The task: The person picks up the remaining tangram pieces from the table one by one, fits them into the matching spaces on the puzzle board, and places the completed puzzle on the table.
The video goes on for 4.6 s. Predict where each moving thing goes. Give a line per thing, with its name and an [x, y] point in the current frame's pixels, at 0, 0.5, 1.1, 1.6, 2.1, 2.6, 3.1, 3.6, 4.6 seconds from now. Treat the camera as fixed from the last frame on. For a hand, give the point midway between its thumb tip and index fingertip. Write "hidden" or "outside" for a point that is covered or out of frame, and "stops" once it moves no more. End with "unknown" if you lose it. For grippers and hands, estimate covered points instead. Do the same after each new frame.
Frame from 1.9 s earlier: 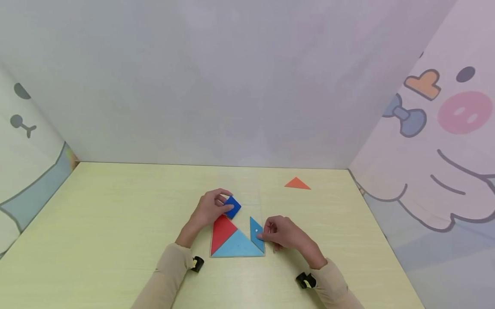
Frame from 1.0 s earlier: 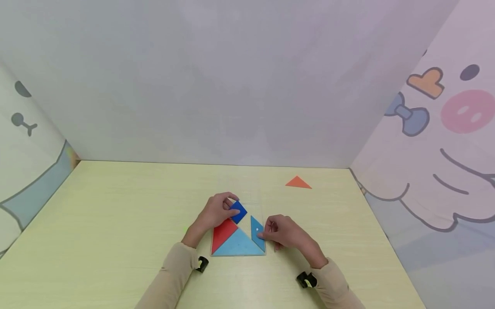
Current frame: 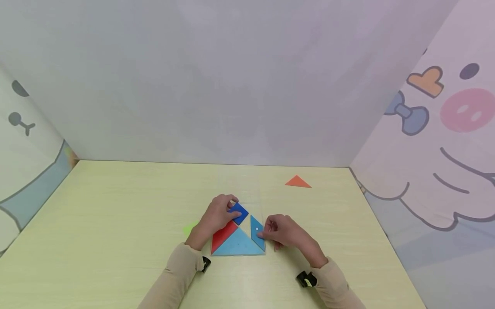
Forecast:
left hand: [239, 211] [241, 214] [243, 217] [243, 217] [241, 217] [242, 218] [242, 219] [238, 216] [219, 222]

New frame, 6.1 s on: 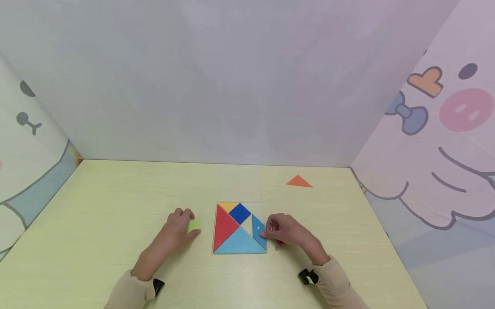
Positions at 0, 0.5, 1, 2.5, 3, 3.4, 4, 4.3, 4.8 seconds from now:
small lime green triangle tangram piece: [194, 226] [195, 225] [194, 226] [196, 227] [197, 225] [199, 222] [201, 220] [204, 218] [213, 215]
left hand: [194, 230] [192, 231] [192, 231] [194, 233] [198, 231] [200, 228] [203, 224] [207, 222] [216, 219]

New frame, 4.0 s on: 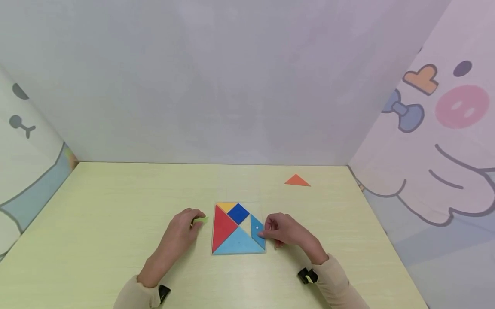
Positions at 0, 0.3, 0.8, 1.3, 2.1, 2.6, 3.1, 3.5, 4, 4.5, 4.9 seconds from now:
small lime green triangle tangram piece: [199, 221] [202, 219] [211, 216] [219, 213] [233, 213] [239, 215] [244, 216] [247, 223] stops
left hand: [202, 225] [206, 223] [214, 219] [222, 217] [234, 216] [242, 216] [246, 215] [249, 218] [249, 219] stops

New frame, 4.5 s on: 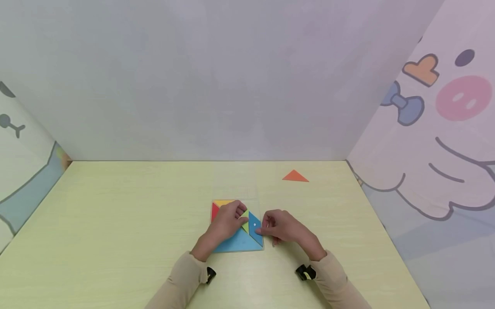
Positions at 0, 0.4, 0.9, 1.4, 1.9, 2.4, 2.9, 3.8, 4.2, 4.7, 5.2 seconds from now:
left hand: [247, 218] [246, 220] [248, 219] [248, 219] [249, 220] [244, 221] [232, 225] [214, 234] stops
right hand: [261, 234] [261, 234] [261, 233] [262, 233] [261, 234] [262, 235] [263, 236] [274, 220] [281, 211] [285, 202] [289, 195]

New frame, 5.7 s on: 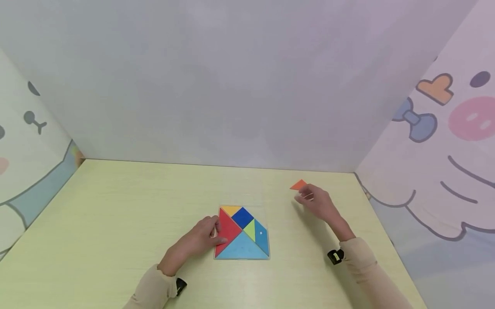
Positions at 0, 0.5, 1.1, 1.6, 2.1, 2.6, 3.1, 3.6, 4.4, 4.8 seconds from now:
right hand: [300, 198] [303, 192] [306, 188] [306, 186] [303, 185] [302, 187] [304, 187] [304, 187] [304, 187] [299, 187]

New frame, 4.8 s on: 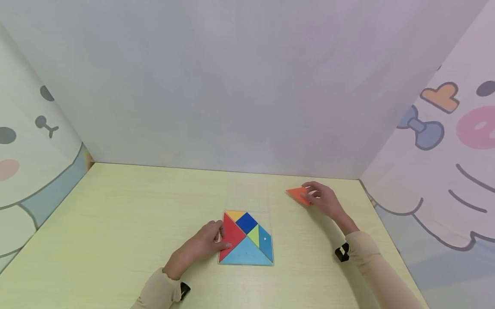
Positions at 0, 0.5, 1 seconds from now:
orange triangle tangram piece: [300, 195] [295, 196] [288, 200]
right hand: [304, 193] [299, 196] [293, 200]

